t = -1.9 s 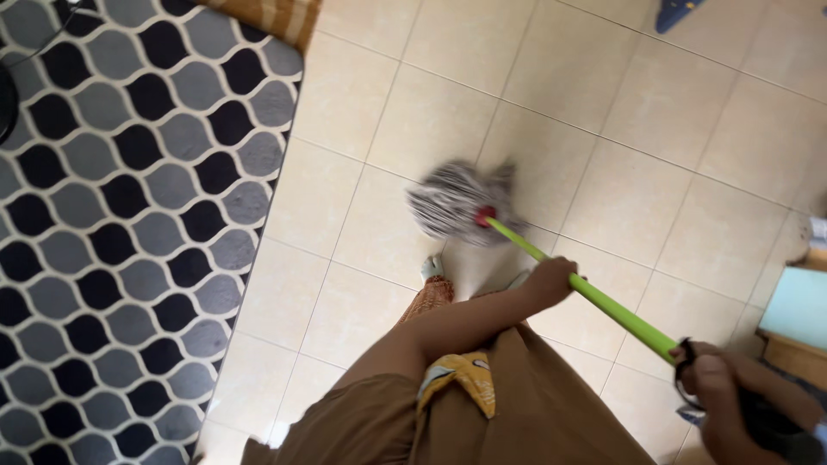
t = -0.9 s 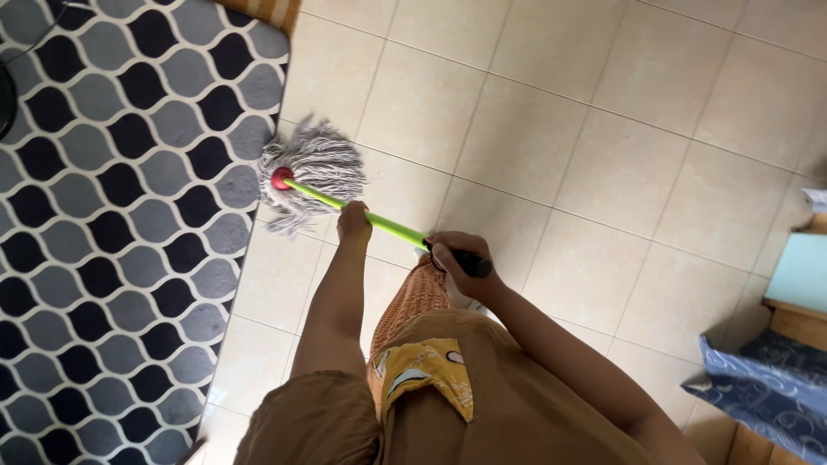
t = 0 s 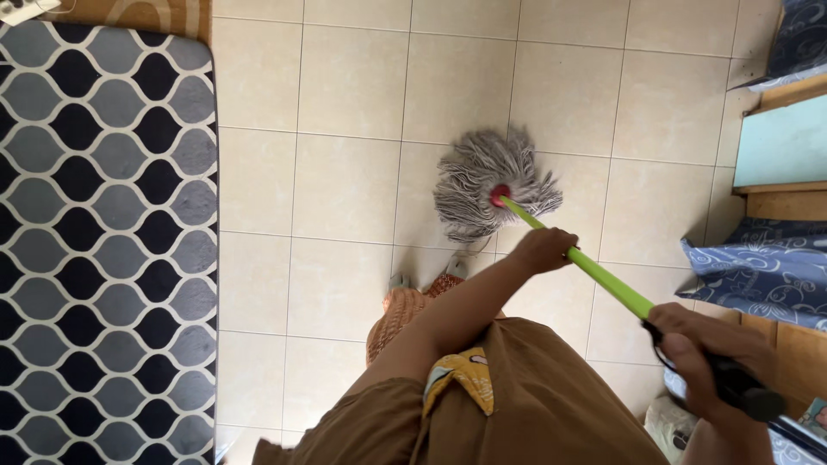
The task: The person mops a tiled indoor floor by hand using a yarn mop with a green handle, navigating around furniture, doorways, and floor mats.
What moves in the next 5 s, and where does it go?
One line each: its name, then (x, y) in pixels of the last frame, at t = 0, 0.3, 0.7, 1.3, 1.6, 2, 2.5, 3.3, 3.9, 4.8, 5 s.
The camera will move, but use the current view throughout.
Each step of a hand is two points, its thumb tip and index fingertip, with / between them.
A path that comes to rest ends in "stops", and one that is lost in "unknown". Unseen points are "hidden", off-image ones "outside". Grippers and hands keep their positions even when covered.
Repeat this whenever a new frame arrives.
yarn mop with green handle: (527, 218) (413, 213) (269, 235) (469, 270) (479, 278) (379, 265) (534, 291) (725, 319) (644, 306) outside outside
left hand: (574, 255)/(569, 250) (473, 232)/(466, 231) (326, 237)/(325, 235) (515, 290)/(501, 292) (508, 309)/(497, 307) (410, 290)/(408, 288) (527, 316)/(524, 316) (652, 334)/(656, 330) (581, 313)/(586, 310) (736, 389)/(737, 389) (742, 434)/(740, 434)
right hand: (673, 331)/(662, 337) (581, 288)/(564, 276) (377, 285)/(370, 282) (490, 382)/(487, 385) (476, 436)/(484, 451) (471, 413)/(471, 416) outside outside outside outside outside

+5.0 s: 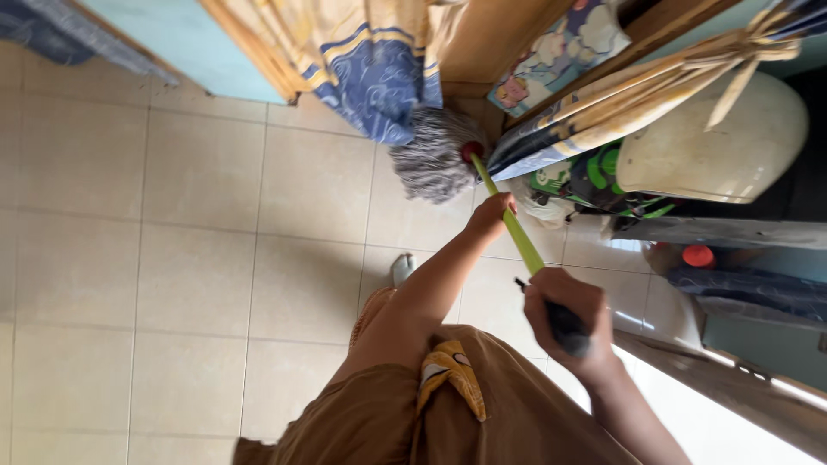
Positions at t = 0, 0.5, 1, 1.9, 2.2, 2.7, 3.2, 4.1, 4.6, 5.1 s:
yarn mop with green handle: (488, 182) (437, 204) (460, 235) (434, 379) outside outside outside outside outside (489, 441)
left hand: (511, 212)/(512, 212) (476, 224)/(475, 223) (499, 221)/(494, 220) (468, 303)/(462, 306) (432, 399)/(429, 399) (434, 405)/(437, 402) (447, 352)/(441, 354) outside outside (500, 333)/(487, 333)
right hand: (530, 292)/(532, 298) (597, 306)/(600, 311) (648, 304)/(644, 303) (600, 408)/(602, 394) outside/(502, 464) (499, 444)/(501, 443) outside outside outside outside

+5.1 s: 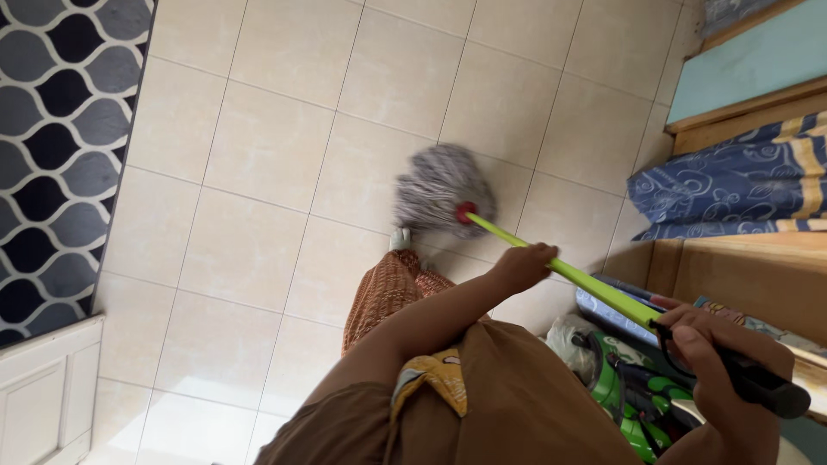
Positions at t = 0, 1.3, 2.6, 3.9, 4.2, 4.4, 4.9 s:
yarn mop with green handle: (504, 235) (140, 196) (253, 245) (485, 350) (351, 316) (233, 298) (212, 310)
left hand: (549, 269)/(550, 256) (221, 203)/(214, 192) (308, 272)/(303, 261) (481, 389)/(487, 377) (370, 325)/(370, 319) (273, 292)/(272, 288) (281, 309)/(277, 294)
right hand: (683, 324)/(668, 337) (229, 220)/(227, 220) (349, 339)/(347, 344) outside outside (300, 383)/(308, 387) (318, 369)/(313, 368)

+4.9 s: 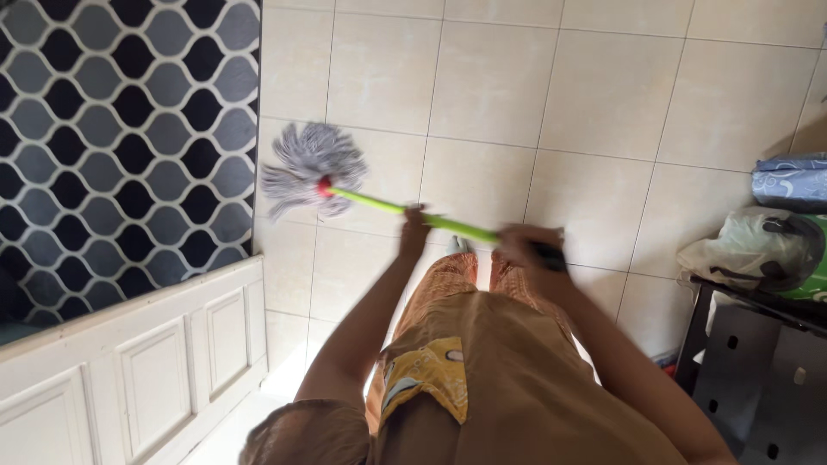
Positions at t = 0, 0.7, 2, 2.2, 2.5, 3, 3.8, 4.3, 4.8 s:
yarn mop with green handle: (382, 205) (519, 234) (664, 330) (725, 321) (742, 325) (689, 413) (693, 292) (602, 298) (505, 461)
left hand: (435, 211)/(426, 199) (574, 281)/(573, 269) (616, 337)/(618, 343) (638, 319)/(642, 316) (633, 324)/(638, 320) (582, 384)/(584, 386) (574, 278)/(580, 274) (517, 281)/(522, 280) (436, 403)/(436, 410)
right hand: (508, 237)/(498, 240) (701, 393)/(690, 398) outside (689, 427)/(707, 449) (714, 417)/(732, 434) (726, 449)/(734, 449) (705, 462)/(693, 461) (556, 440)/(548, 428) outside

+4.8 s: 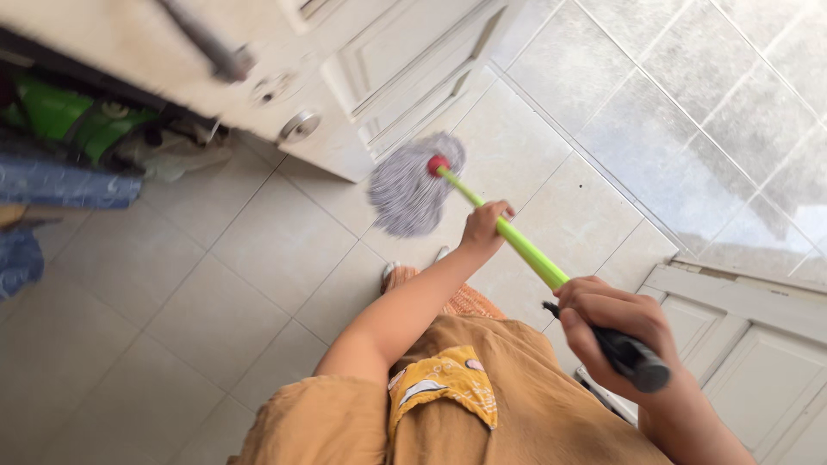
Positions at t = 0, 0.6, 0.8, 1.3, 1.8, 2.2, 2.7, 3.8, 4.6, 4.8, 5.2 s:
yarn mop with green handle: (467, 192) (587, 147) (546, 148) (655, 209) (735, 251) (691, 203) (590, 165) (634, 289) (641, 354) (670, 384) (611, 361)
left hand: (505, 223)/(508, 218) (599, 207)/(598, 204) (536, 200)/(536, 197) (605, 266)/(609, 262) (663, 297)/(667, 287) (639, 281)/(642, 267) (548, 221)/(551, 221) (599, 320)/(597, 314) (603, 393)/(608, 390) (624, 410)/(624, 404) (583, 403)/(582, 391)
right hand: (567, 313)/(577, 332) (764, 387)/(746, 387) (638, 306)/(628, 322) (755, 340)/(741, 353) (766, 276)/(759, 286) outside (776, 306)/(754, 326) outside outside outside outside

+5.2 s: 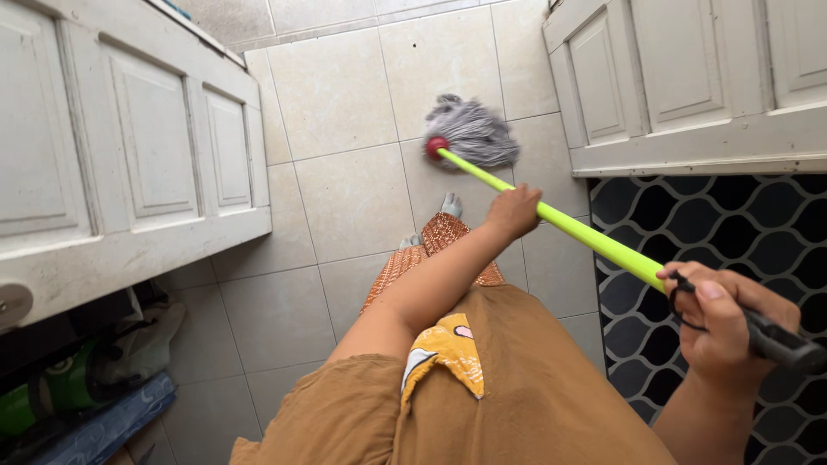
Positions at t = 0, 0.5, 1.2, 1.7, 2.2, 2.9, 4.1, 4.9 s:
yarn mop with green handle: (483, 176) (350, 254) (617, 224) (596, 275) (372, 297) (223, 356) (600, 346) (524, 386)
left hand: (539, 215)/(532, 207) (394, 250)/(390, 248) (627, 245)/(626, 241) (625, 296)/(624, 290) (419, 276)/(421, 275) (279, 333)/(258, 318) (620, 360)/(619, 347) (543, 376)/(545, 371)
right hand: (717, 288)/(690, 314) (489, 291)/(478, 294) (813, 376)/(788, 373) outside (553, 327)/(556, 354) (301, 395)/(305, 394) outside outside

